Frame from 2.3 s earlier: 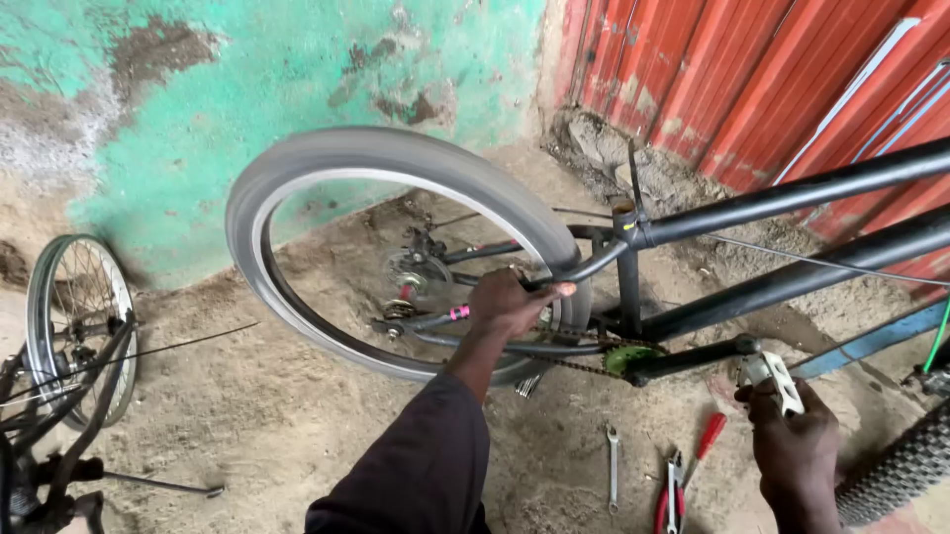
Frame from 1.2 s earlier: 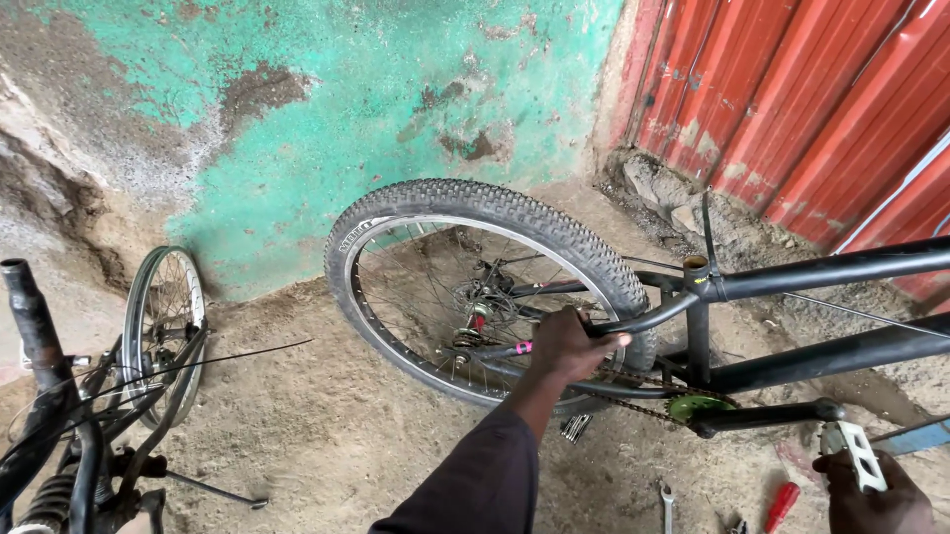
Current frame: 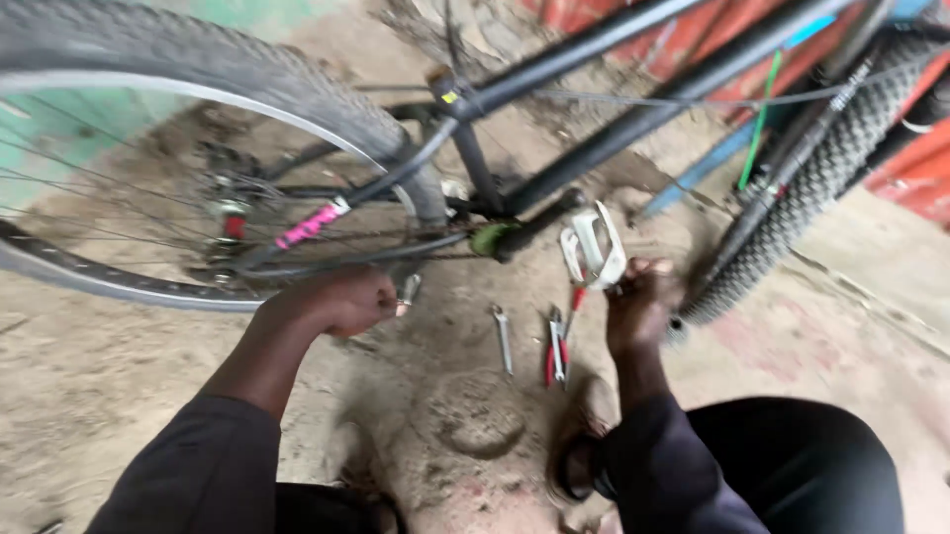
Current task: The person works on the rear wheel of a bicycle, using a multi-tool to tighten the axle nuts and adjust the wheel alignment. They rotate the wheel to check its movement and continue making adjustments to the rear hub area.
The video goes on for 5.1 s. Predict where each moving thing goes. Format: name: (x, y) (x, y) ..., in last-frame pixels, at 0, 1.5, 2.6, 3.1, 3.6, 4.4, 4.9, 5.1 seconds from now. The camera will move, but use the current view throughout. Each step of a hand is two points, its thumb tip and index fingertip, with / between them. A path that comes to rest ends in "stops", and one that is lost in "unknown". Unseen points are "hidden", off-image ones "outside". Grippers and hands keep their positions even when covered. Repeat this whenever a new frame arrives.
black bicycle: (475, 156) (475, 156) (475, 156) (458, 162) (464, 173) (472, 176) (475, 170) (474, 181)
folding multi-tool: (407, 292) hidden (223, 271) (414, 173) (398, 209) (423, 195) (434, 178) (431, 181)
left hand: (398, 308)/(392, 305) (322, 292)/(311, 294) (205, 217)/(201, 238) (187, 178)/(165, 195) (198, 183)/(186, 210) (170, 194)/(174, 228) (187, 190)/(180, 221) (190, 209)/(176, 229)
right hand: (661, 257)/(642, 265) (387, 370)/(383, 368) (217, 258)/(211, 267) (381, 157)/(396, 160) (414, 157)/(411, 163) (423, 155)/(423, 165) (423, 144)/(433, 158) (409, 171)/(416, 189)

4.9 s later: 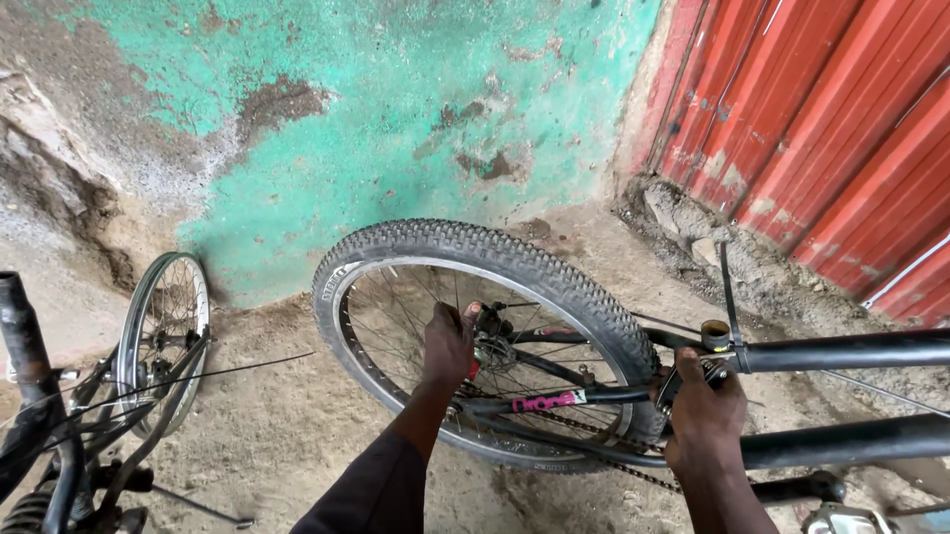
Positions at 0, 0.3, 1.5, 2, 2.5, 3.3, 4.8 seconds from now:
folding multi-tool: (686, 381) (691, 389) (479, 361) stops
left hand: (477, 310)/(458, 326) (468, 321)/(451, 330) (476, 343)/(479, 352) (474, 351)/(480, 348) (475, 349)/(468, 360) (470, 348)/(471, 357) (477, 344)/(469, 359)
right hand: (688, 352)/(688, 363) (678, 375)/(668, 386) (478, 355)/(472, 357) (476, 355)/(483, 356) (478, 358)/(490, 355) (474, 365)/(466, 366) (476, 358)/(465, 359)

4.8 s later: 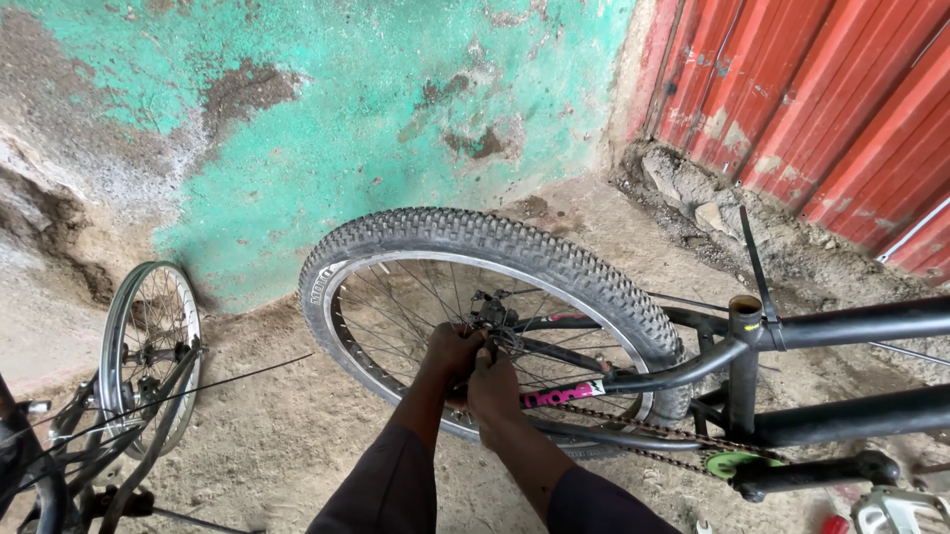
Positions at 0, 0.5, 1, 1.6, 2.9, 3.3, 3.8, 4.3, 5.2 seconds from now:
right hand: (483, 352)/(472, 353) (480, 360)/(477, 350) (480, 367)/(488, 369) (469, 369)/(492, 355) (490, 361)/(481, 369) (473, 368)/(487, 363) (469, 366)/(488, 356) (486, 361)/(487, 366) (472, 366)/(489, 356)

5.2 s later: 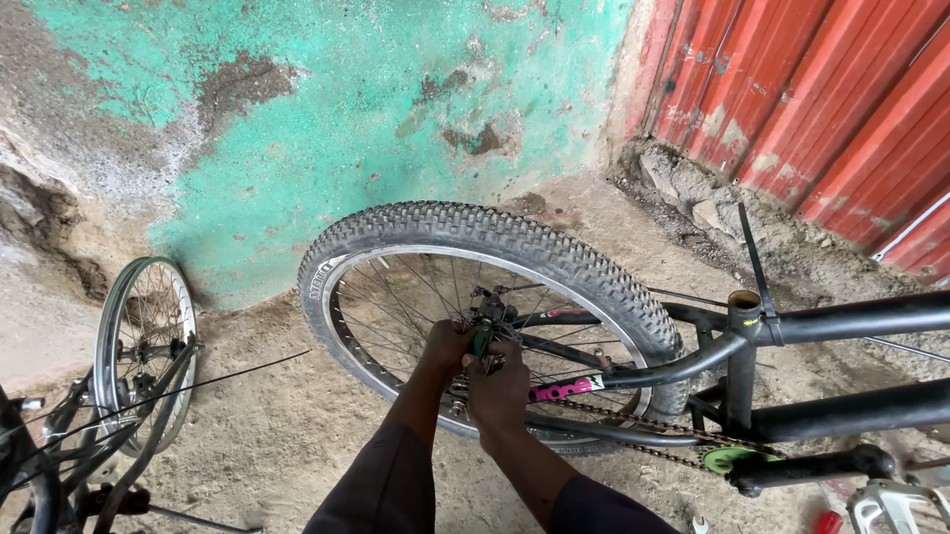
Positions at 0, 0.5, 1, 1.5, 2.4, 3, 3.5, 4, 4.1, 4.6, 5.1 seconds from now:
folding multi-tool: (482, 346) (482, 348) (483, 349) (485, 352) (481, 351) (488, 370) (483, 356) (474, 352) (472, 351) (484, 347) (487, 348)
left hand: (479, 333)/(475, 346) (479, 334)/(474, 344) (480, 332)/(476, 347) (480, 331)/(471, 349) (476, 336)/(467, 347) (489, 354)/(457, 380) (492, 355)/(467, 366) (475, 332)/(472, 355) (473, 326)/(468, 356) (479, 327)/(475, 354) (487, 323)/(466, 349)
right hand: (469, 363)/(485, 353) (469, 361)/(480, 350) (475, 369)/(486, 349) (481, 361)/(475, 362) (475, 368)/(465, 373) (456, 394)/(484, 381) (468, 366)/(488, 374) (485, 357)/(487, 332) (484, 353)/(487, 334) (498, 351)/(500, 345) (489, 355)/(496, 348)

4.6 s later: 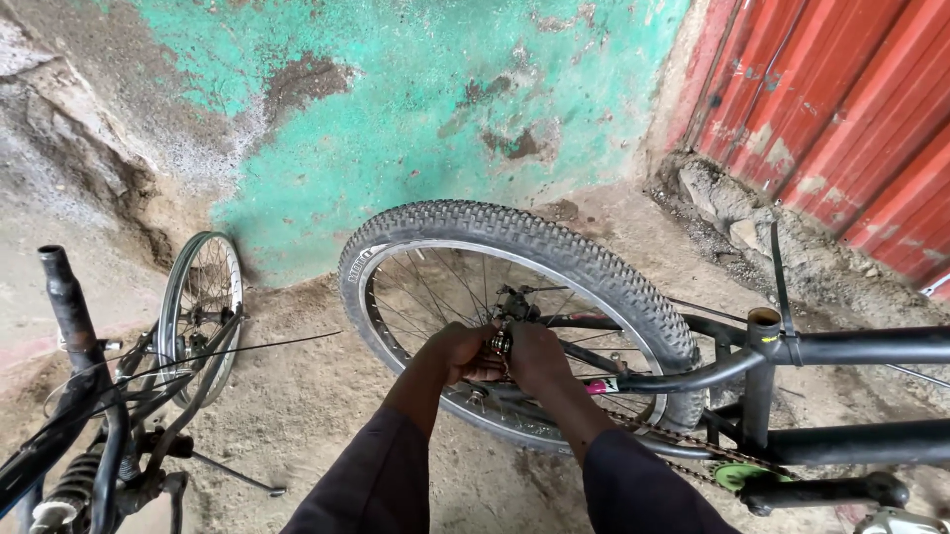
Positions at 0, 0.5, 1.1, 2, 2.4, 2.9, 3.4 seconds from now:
black bicycle: (758, 386) (758, 386) (758, 386) (737, 367) (753, 383) (748, 393) (748, 369)
folding multi-tool: (500, 344) (503, 345) (509, 346) (491, 317) (515, 323) (497, 383) (589, 386)
left hand: (497, 324)/(491, 350) (504, 321)/(483, 344) (510, 324)/(484, 354) (450, 248)/(469, 263) (492, 247)/(509, 276) (524, 305)/(529, 337) (575, 304)/(613, 323)
right hand: (513, 349)/(516, 343) (504, 351)/(512, 346) (510, 362)/(506, 332) (882, 325)/(789, 305) (936, 329)/(845, 313) (923, 345)/(830, 328) (915, 324)/(814, 309)

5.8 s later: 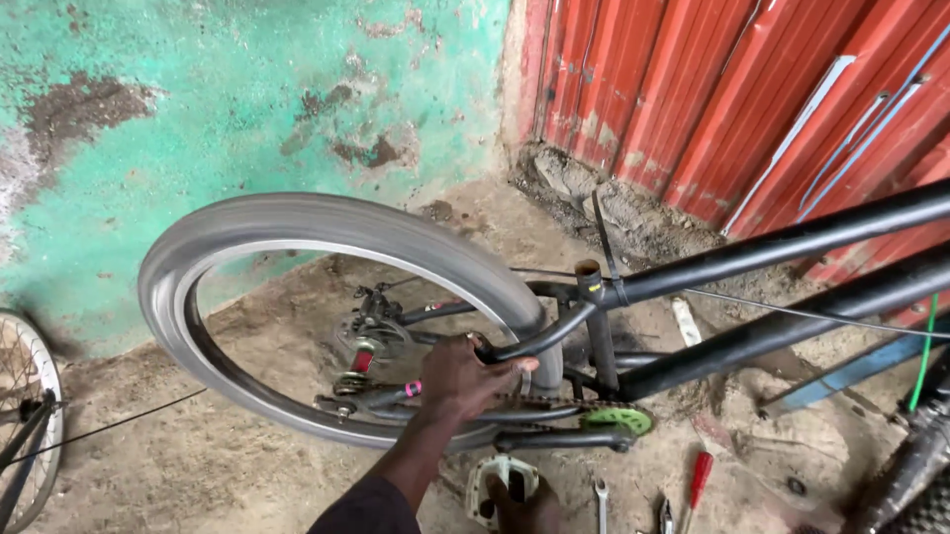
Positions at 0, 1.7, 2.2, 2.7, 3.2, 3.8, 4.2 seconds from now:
black bicycle: (600, 334) (576, 362) stops
folding multi-tool: hidden hidden outside (463, 378) (451, 381) (450, 417) (420, 405)
white bicycle pedal: (502, 487) (484, 531) stops
left hand: (523, 368)/(484, 373) (464, 378)/(468, 372) (449, 366)/(458, 391) (490, 420)/(472, 330) (464, 386)/(477, 383) (445, 369)/(455, 378) (421, 362)/(418, 370)
right hand: (494, 485)/(515, 482) outside outside/(439, 521) (496, 381)/(482, 373) (478, 374)/(473, 372) (474, 394)/(486, 367) (460, 454)/(462, 436)

